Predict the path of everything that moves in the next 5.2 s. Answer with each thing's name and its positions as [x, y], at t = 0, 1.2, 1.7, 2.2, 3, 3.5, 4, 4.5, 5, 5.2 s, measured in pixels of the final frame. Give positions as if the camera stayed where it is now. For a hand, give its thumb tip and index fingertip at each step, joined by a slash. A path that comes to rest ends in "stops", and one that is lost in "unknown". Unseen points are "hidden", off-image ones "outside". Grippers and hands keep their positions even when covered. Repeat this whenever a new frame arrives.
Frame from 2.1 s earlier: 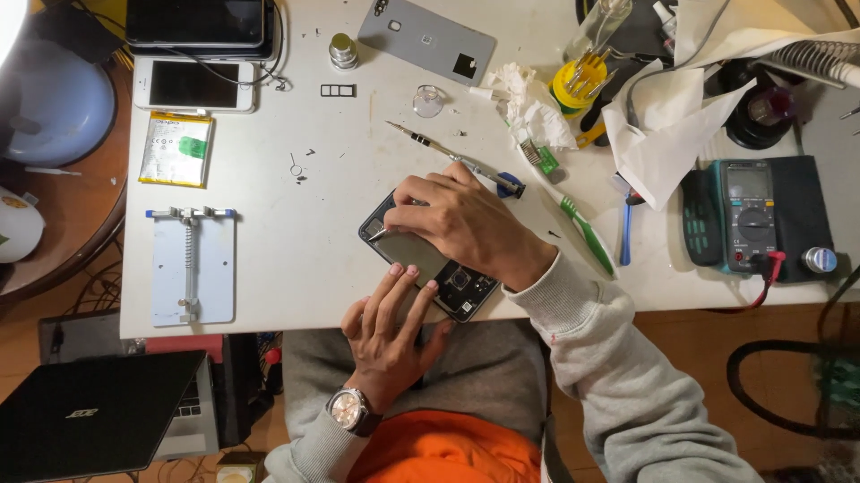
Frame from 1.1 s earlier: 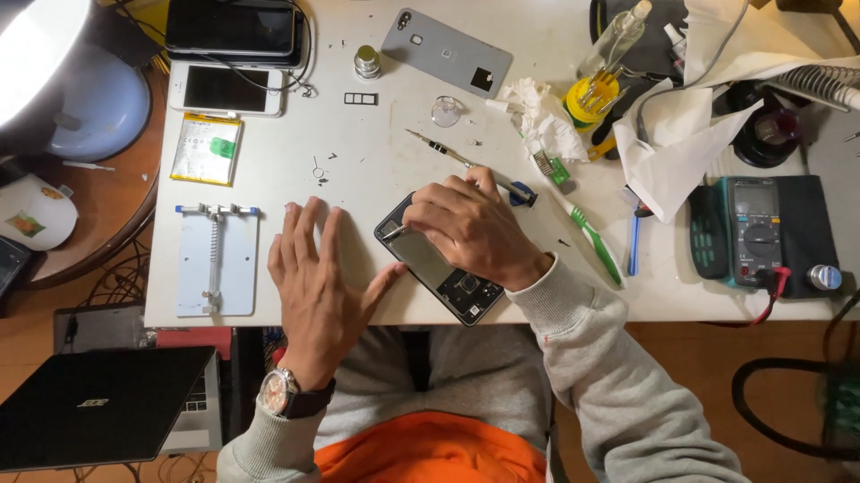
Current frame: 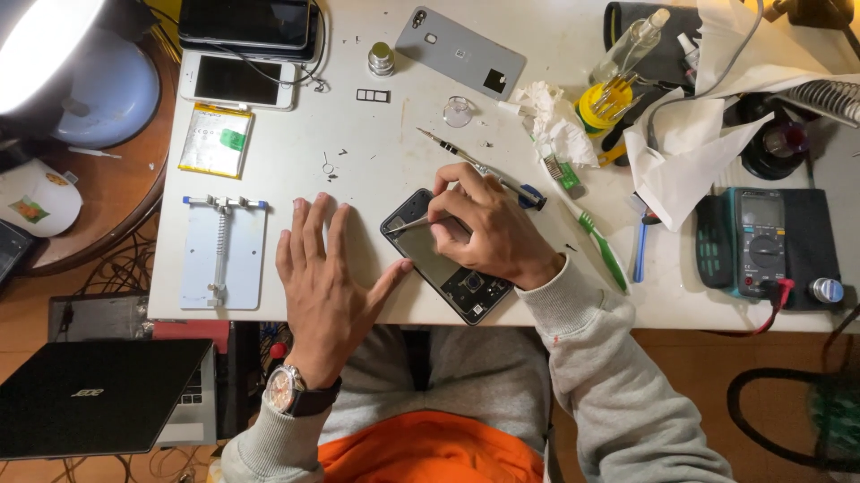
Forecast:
metal tweezers: [425, 221] [428, 216] [421, 214] [420, 219] [417, 224] [410, 240] [444, 188] [424, 217] stops
left hand: [414, 266]/[345, 208] [411, 264]/[349, 208] [411, 264]/[346, 210] [411, 263]/[345, 211] [384, 256]/[372, 238] [370, 265]/[367, 273] [335, 236]/[336, 241] [346, 231]/[337, 238] [387, 249]/[360, 250] [390, 251]/[361, 250]
right hand: [431, 227]/[431, 219] [437, 215]/[436, 205] [436, 205]/[429, 206] [427, 210]/[429, 208] [416, 226]/[422, 213] [410, 235]/[417, 228] [449, 189]/[451, 183] [434, 214]/[436, 208] [433, 210]/[431, 209] [430, 215]/[428, 213]

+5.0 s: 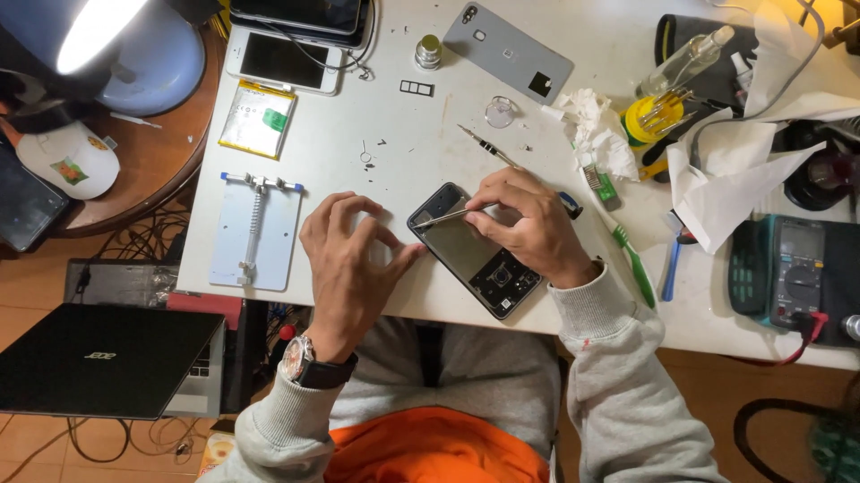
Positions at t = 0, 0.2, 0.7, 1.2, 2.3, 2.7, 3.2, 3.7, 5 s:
left hand: [420, 243]/[393, 242] [422, 246]/[394, 242] [419, 245]/[393, 242] [422, 245]/[394, 240] [424, 244]/[394, 242] [425, 244]/[401, 216] [426, 248]/[391, 241] [424, 262]/[424, 254] [422, 250]/[407, 222]

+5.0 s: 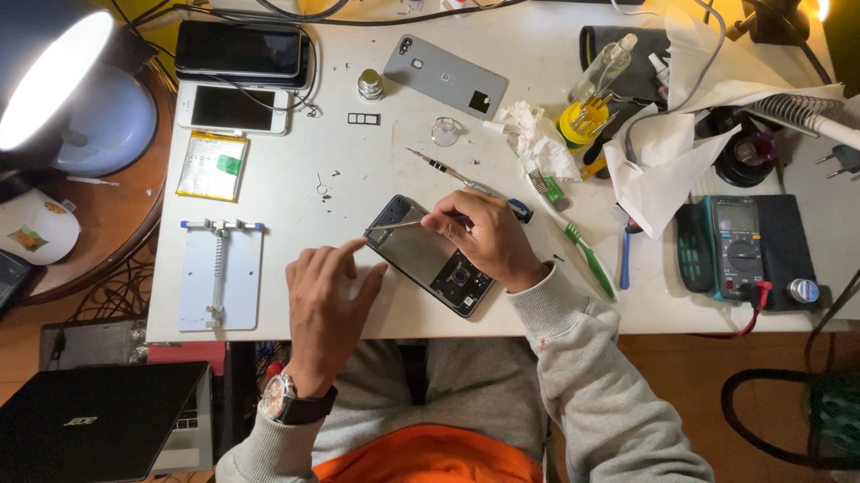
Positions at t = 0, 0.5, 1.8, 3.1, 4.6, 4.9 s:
metal tweezers: [417, 223] [413, 242] [486, 193] [447, 255] [441, 255] [438, 254]
left hand: [384, 270]/[366, 244] [374, 263]/[368, 249] [361, 257]/[348, 227] [399, 292]/[406, 282] stops
right hand: [423, 218]/[434, 220] [412, 240]/[427, 232] [466, 178]/[467, 184] [458, 262]/[449, 251] [454, 267]/[444, 247] [451, 271]/[443, 248]

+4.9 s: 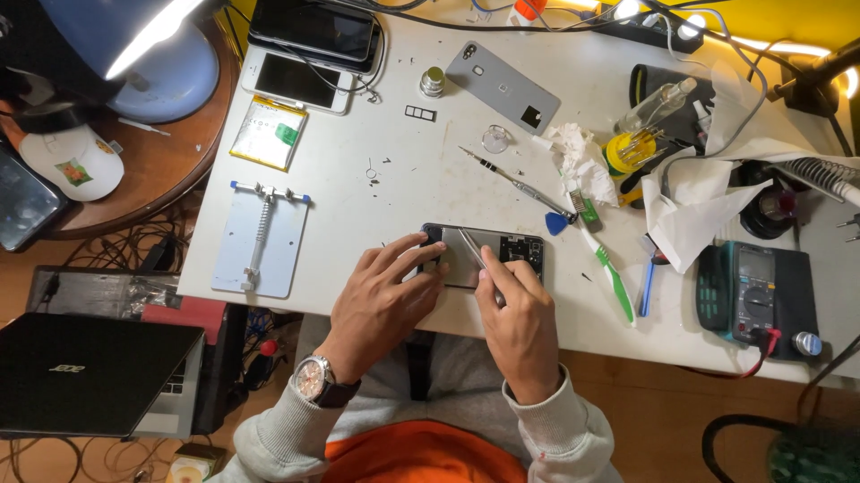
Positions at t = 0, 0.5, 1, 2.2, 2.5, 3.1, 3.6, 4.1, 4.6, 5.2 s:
metal tweezers: [480, 255] [477, 257] [477, 253] [497, 246] [495, 243] [497, 245] [498, 243] [493, 253] [481, 252] [481, 259]
right hand: [491, 273]/[485, 250] [487, 274]/[483, 251] [486, 270]/[480, 266] [505, 253]/[505, 247] [504, 247]/[504, 244] [506, 248]/[504, 246] [505, 246]/[502, 242] [501, 260]/[496, 249] [493, 268]/[485, 263] [486, 268]/[480, 253]

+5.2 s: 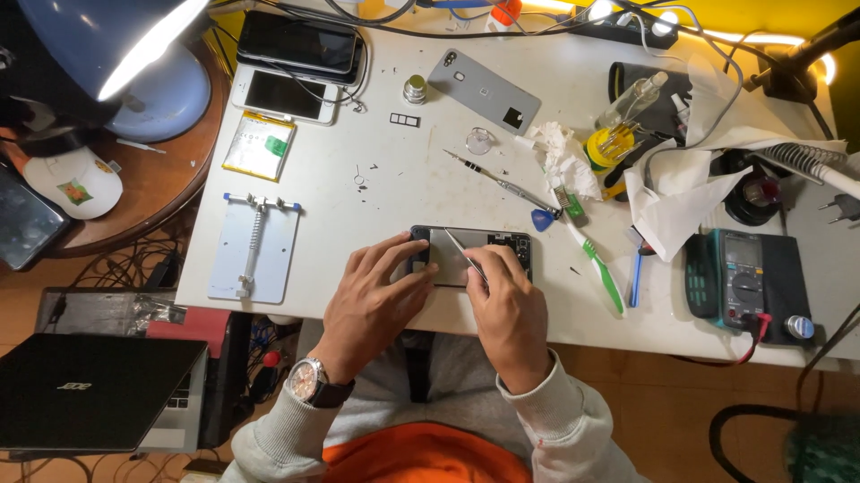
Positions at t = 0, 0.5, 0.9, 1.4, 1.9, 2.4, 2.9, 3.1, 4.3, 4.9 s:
metal tweezers: [468, 258] [477, 248] [469, 217] [468, 212] [459, 215] [465, 213] stops
left hand: [426, 287]/[439, 273] [426, 286]/[440, 271] [425, 284]/[440, 270] [426, 271]/[418, 262] [426, 275]/[418, 259] [424, 276]/[416, 256] [424, 275]/[415, 255] [424, 275]/[416, 255] [428, 276]/[419, 254] [430, 277]/[423, 257]
right hand: [473, 267]/[466, 252] [477, 253]/[471, 242] [468, 217]/[468, 210] [469, 213]/[460, 203] [460, 214]/[462, 210] [452, 220]/[461, 208] [459, 219]/[461, 209] [462, 217]/[462, 211] [466, 212]/[467, 209] [462, 224]/[475, 212]

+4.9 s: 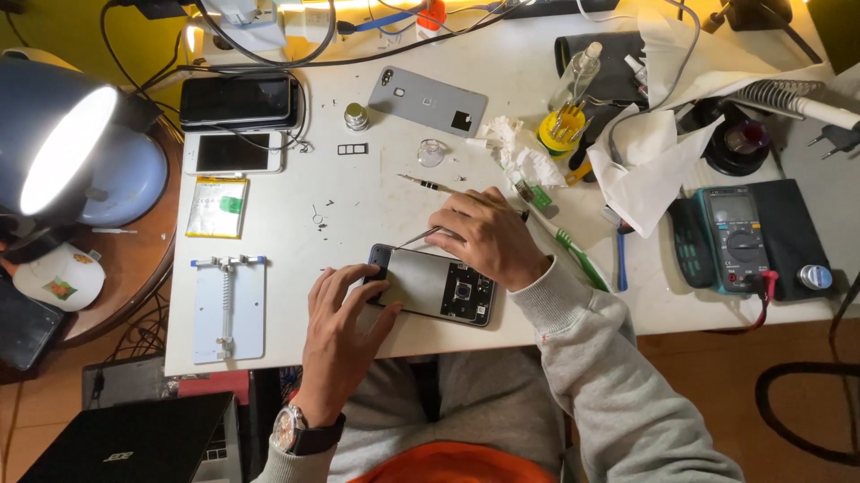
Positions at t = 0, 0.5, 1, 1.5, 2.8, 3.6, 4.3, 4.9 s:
left hand: [398, 305]/[387, 286] [397, 305]/[386, 285] [400, 303]/[385, 284] [393, 297]/[371, 263] [401, 303]/[387, 277] stops
right hand: [428, 241]/[436, 228] [425, 236]/[432, 228] [429, 230]/[425, 224] [420, 240]/[418, 230] [422, 237]/[431, 225] [415, 241]/[433, 237] stops

